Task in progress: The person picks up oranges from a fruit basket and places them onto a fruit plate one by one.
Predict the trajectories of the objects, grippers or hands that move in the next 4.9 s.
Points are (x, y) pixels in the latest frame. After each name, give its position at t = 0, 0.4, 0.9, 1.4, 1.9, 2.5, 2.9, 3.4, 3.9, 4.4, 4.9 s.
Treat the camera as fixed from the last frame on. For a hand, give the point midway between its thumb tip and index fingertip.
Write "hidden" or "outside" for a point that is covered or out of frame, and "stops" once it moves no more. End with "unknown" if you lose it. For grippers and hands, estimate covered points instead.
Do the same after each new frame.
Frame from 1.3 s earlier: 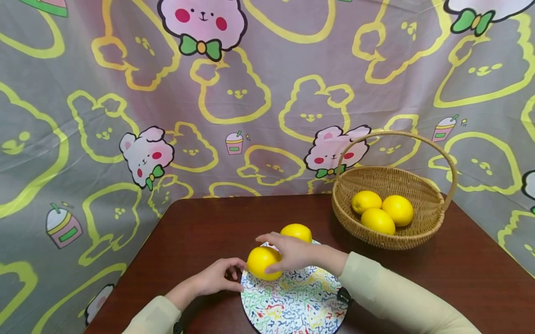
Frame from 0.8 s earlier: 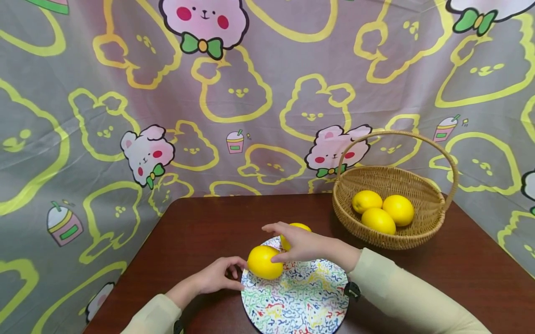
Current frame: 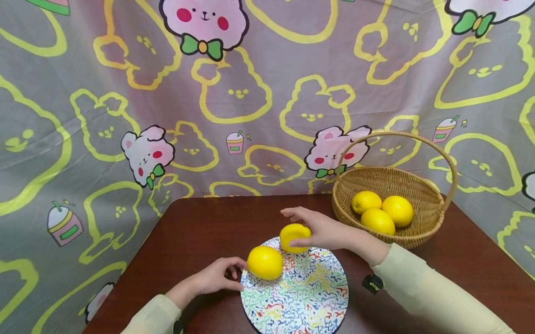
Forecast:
right hand: (286, 230) (299, 220) (315, 215) (333, 207) (349, 201) (362, 202) (370, 205) (373, 210) (373, 213) (372, 215) (371, 220)

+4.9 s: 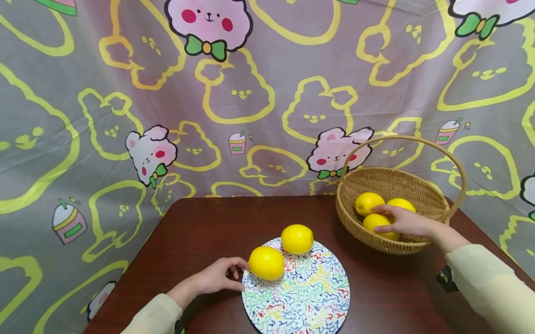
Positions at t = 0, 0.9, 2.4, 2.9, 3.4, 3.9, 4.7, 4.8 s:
yellow citrus fruit: (380, 227) (381, 233) (376, 203) (372, 201) (363, 205) (350, 212) (331, 226) (330, 227)
right hand: (373, 221) (371, 231) (368, 201) (365, 198) (354, 203) (340, 209) (321, 225) (320, 227)

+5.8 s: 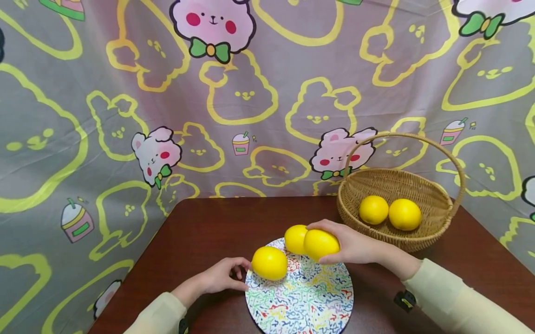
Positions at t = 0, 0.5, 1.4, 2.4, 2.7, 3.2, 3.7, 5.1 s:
yellow citrus fruit: (322, 245) (315, 258) (309, 269) (308, 270) (309, 271) stops
right hand: (312, 245) (306, 257) (299, 269) (298, 270) (299, 268) (300, 269) (300, 266) (334, 222)

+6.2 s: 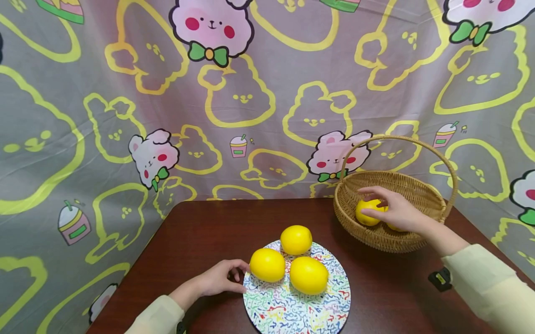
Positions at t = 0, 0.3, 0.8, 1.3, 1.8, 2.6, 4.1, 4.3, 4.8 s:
right hand: (360, 202) (365, 200) (365, 201) (365, 204) (365, 205) (368, 202) (365, 214) (364, 216) (365, 220)

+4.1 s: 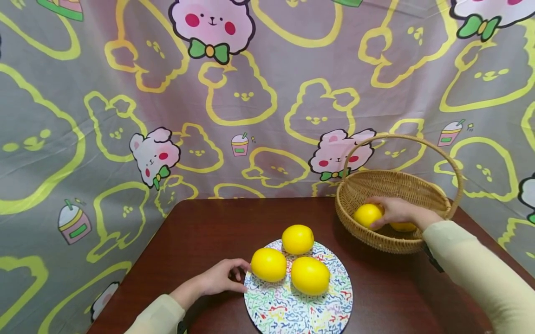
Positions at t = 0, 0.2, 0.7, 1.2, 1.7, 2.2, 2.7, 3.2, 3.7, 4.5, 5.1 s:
yellow citrus fruit: (369, 216) (369, 217) (368, 218) (364, 212) (365, 203) (371, 193) (372, 189) (369, 188) (360, 198) (333, 219) (312, 239)
right hand: (368, 214) (367, 216) (368, 220) (363, 213) (362, 204) (368, 194) (369, 188) (366, 188) (358, 198) (329, 220) (307, 240)

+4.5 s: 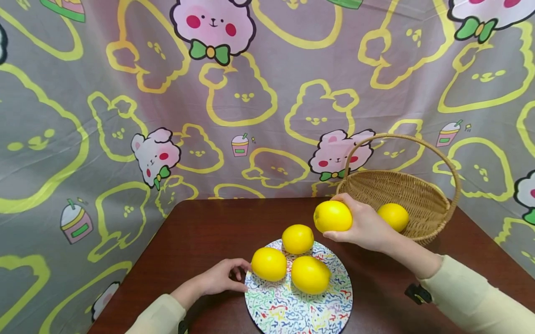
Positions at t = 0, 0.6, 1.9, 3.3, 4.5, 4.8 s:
yellow citrus fruit: (333, 218) (312, 238) (278, 293) (272, 299) stops
right hand: (329, 219) (307, 239) (272, 294) (266, 301) (282, 271) (292, 263)

